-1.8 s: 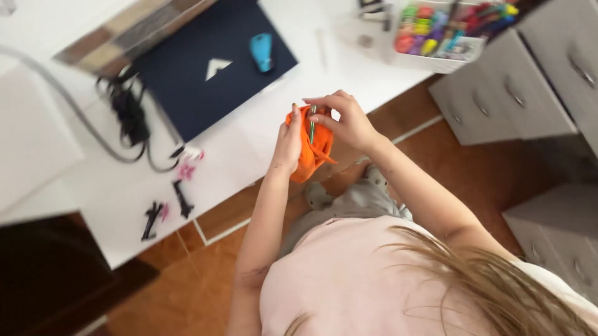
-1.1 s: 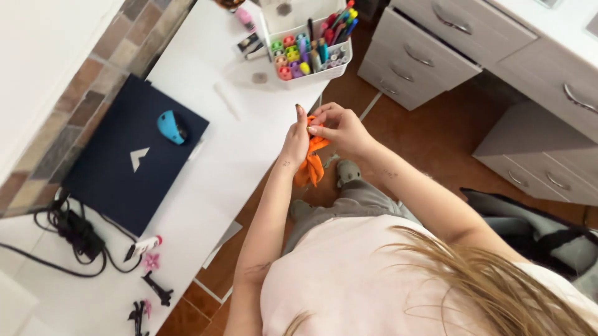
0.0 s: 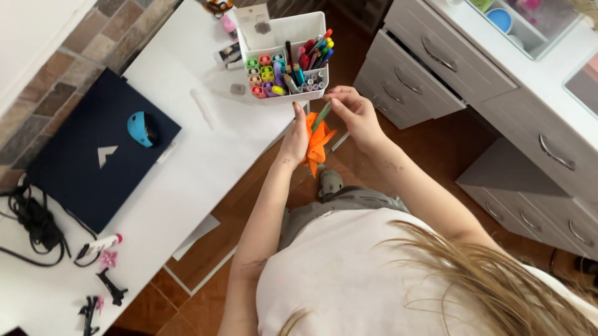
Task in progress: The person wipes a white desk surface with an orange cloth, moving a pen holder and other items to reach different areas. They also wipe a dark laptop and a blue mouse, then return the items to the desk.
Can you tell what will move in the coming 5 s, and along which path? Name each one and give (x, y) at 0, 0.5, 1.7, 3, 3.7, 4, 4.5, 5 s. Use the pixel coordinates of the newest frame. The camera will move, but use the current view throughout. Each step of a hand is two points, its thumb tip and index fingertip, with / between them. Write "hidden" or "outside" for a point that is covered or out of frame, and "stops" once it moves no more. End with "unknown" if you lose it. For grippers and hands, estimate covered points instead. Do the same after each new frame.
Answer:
orange cloth: (318, 142) (319, 139) (324, 139) (303, 157) (265, 174) (212, 208) (165, 254) (162, 217)
white pen: (168, 151) (168, 151) (168, 151) (168, 151) (168, 151) (168, 151) (172, 153) (158, 189)
left hand: (296, 95)/(313, 105) (303, 95)/(317, 111) (302, 100)/(327, 112) (282, 119)/(285, 147) (244, 141)/(247, 157) (167, 199)/(187, 205) (125, 250)/(143, 252) (125, 206)/(153, 201)
right hand: (330, 101)/(324, 98) (326, 98)/(319, 94) (317, 121)/(316, 112) (316, 91)/(318, 81) (264, 137)/(262, 132) (211, 162)/(203, 156) (167, 166)/(180, 140) (168, 209)/(157, 165)

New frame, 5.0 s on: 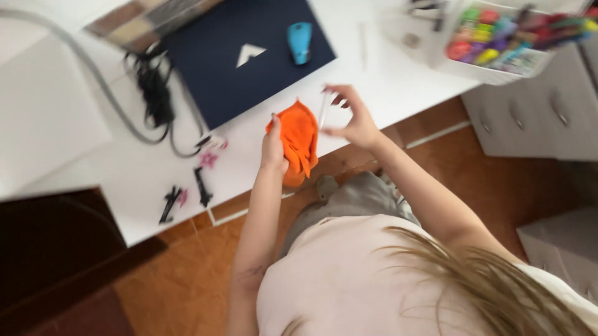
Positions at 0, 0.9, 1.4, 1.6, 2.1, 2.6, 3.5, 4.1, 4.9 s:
orange cloth: (298, 140) (481, 147) (538, 140) (559, 128) (532, 116) (521, 118) (513, 108) (529, 105) (525, 111)
white pen: (324, 109) hidden hidden hidden hidden hidden hidden hidden (551, 75)
left hand: (275, 113)/(291, 120) (522, 93)/(497, 132) outside/(545, 112) outside/(560, 80) (593, 33)/(544, 50) (569, 31)/(519, 42) (547, 33)/(508, 45) (569, 28)/(520, 40) (558, 38)/(529, 52)
right hand: (318, 134)/(329, 85) (485, 123)/(494, 118) (520, 104)/(520, 108) (542, 90)/(539, 83) (524, 66)/(527, 62) (508, 70)/(509, 64) (552, 58)/(549, 46) (562, 57)/(552, 52) (559, 62)/(566, 59)

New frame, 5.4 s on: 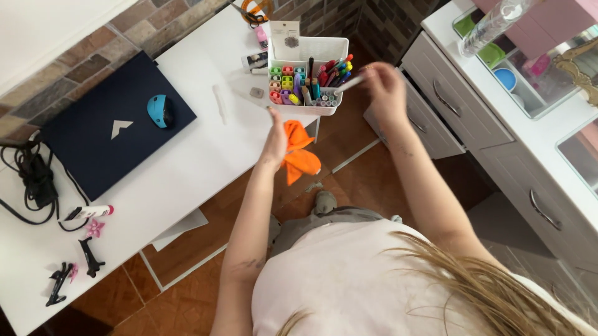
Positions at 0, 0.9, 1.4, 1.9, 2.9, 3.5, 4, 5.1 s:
orange cloth: (298, 151) (287, 150) (291, 148) (293, 146) (250, 168) (209, 187) (164, 194) (184, 135)
white pen holder with markers: (306, 80) (306, 80) (306, 80) (306, 80) (305, 75) (290, 76) stops
white pen: (349, 84) (329, 96) hidden hidden hidden hidden hidden hidden
left hand: (263, 106)/(292, 129) (254, 112)/(267, 121) (262, 109)/(277, 126) (263, 106)/(285, 132) (228, 134)/(241, 160) (199, 154)/(205, 170) (137, 175)/(147, 171) (159, 92)/(182, 95)
right hand: (367, 68)/(364, 66) (330, 100)/(337, 92) (338, 115)/(337, 89) (344, 115)/(336, 87) (309, 115)/(343, 78) (314, 106)/(341, 95) (172, 211)/(183, 205) (219, 65)/(220, 62)

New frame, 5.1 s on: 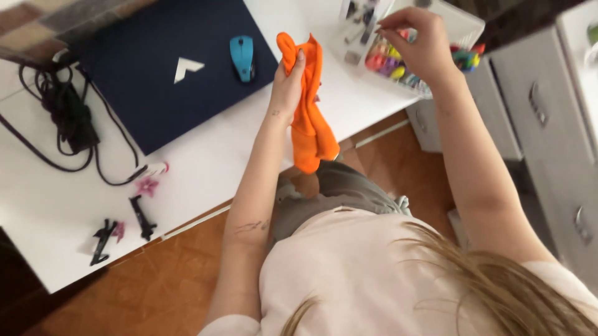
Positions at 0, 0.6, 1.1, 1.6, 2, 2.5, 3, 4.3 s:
orange cloth: (307, 107) (326, 87) (326, 91) (322, 100) (313, 116) (317, 140) (340, 166) (396, 122)
small gray rectangular case: (368, 31) hidden hidden (313, 44) (295, 77) (314, 125) hidden (405, 114)
left hand: (302, 49)/(309, 55) (313, 16)/(321, 32) (309, 22)/(314, 33) (284, 49)/(301, 40) (284, 80)/(293, 67) (314, 125)/(316, 113) (341, 146)/(347, 139) (393, 96)/(396, 91)
right hand: (379, 30)/(382, 25) (365, 31)/(372, 33) (351, 45)/(361, 17) (326, 53)/(305, 52) (299, 89)/(312, 94) (322, 138)/(329, 145) (342, 168)/(349, 172) (407, 120)/(408, 127)

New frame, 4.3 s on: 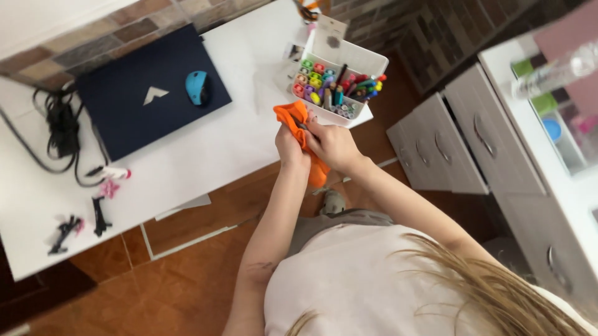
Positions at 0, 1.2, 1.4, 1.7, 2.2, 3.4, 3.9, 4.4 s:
orange cloth: (301, 135) (192, 178) (193, 182) (197, 174) (218, 162) (262, 148) (278, 143) (291, 142)
small gray rectangular case: (302, 126) (203, 163) hidden hidden hidden (302, 137) (347, 115) (343, 112)
left hand: (293, 111)/(299, 108) (176, 160)/(184, 160) (186, 165)/(189, 165) (186, 155)/(193, 154) (209, 149)/(221, 147) (237, 121)/(245, 119) (262, 121)/(268, 120) (276, 124)/(283, 123)
right hand: (305, 132)/(312, 140) (207, 170)/(216, 180) (202, 173)/(207, 182) (201, 179)/(209, 185) (217, 170)/(225, 180) (313, 148)/(309, 162) (358, 119)/(361, 137) (355, 112)/(356, 129)

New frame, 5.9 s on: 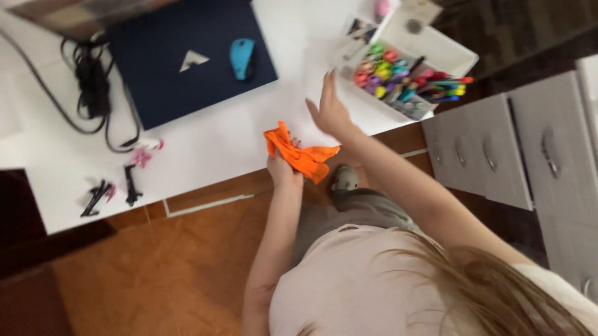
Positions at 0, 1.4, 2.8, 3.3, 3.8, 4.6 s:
orange cloth: (300, 154) (241, 159) (287, 167) (339, 163) (392, 165) (388, 162)
small white stick: hidden (288, 91) (293, 184) (353, 174) (424, 176) hidden
left hand: (279, 137)/(285, 135) (234, 146)/(238, 147) (289, 151)/(291, 148) (344, 146)/(344, 140) (404, 147)/(398, 138) (394, 146)/(383, 141)
right hand: (308, 101)/(327, 72) (295, 89)/(302, 87) (291, 172)/(298, 165) (347, 164)/(353, 154) (403, 168)/(407, 158) (398, 156)/(398, 150)

